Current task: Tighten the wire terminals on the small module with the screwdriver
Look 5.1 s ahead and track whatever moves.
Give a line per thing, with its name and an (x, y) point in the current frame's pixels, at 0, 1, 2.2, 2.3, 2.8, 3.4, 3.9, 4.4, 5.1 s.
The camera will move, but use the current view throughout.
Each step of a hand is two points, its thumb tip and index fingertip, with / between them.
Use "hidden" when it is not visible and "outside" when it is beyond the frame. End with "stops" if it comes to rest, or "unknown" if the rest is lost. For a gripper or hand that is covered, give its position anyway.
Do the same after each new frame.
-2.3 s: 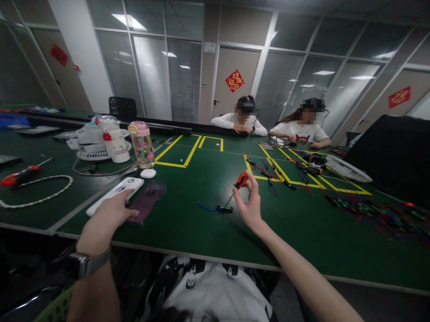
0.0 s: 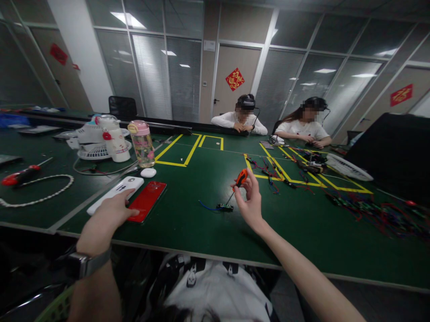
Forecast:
orange and black screwdriver: (239, 182) (239, 183) (238, 184) (238, 183) (239, 184) (239, 184) (239, 184) (236, 181) (230, 179)
left hand: (137, 209)/(136, 188) (138, 207)/(136, 187) (137, 206)/(136, 192) (136, 206)/(136, 192) (135, 207)/(140, 191) (133, 209)/(136, 190) (147, 198)/(150, 188) (230, 186)/(242, 171) (235, 174)/(240, 166)
right hand: (236, 188)/(246, 170) (236, 189)/(245, 171) (234, 189)/(245, 170) (234, 189)/(245, 170) (234, 188)/(245, 169) (235, 189)/(246, 170) (235, 188)/(245, 170) (233, 189)/(239, 172) (224, 212)/(222, 204)

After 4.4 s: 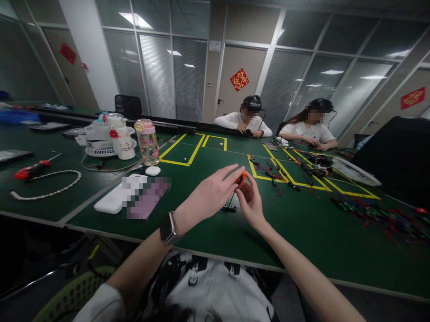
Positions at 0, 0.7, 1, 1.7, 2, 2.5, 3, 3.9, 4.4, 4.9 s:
left hand: (235, 186)/(246, 172) (240, 175)/(244, 167) (242, 177)/(251, 172) (243, 177)/(244, 173) (239, 173)/(247, 168) stops
right hand: (237, 190)/(243, 173) (227, 212)/(224, 204) (227, 211)/(227, 208) stops

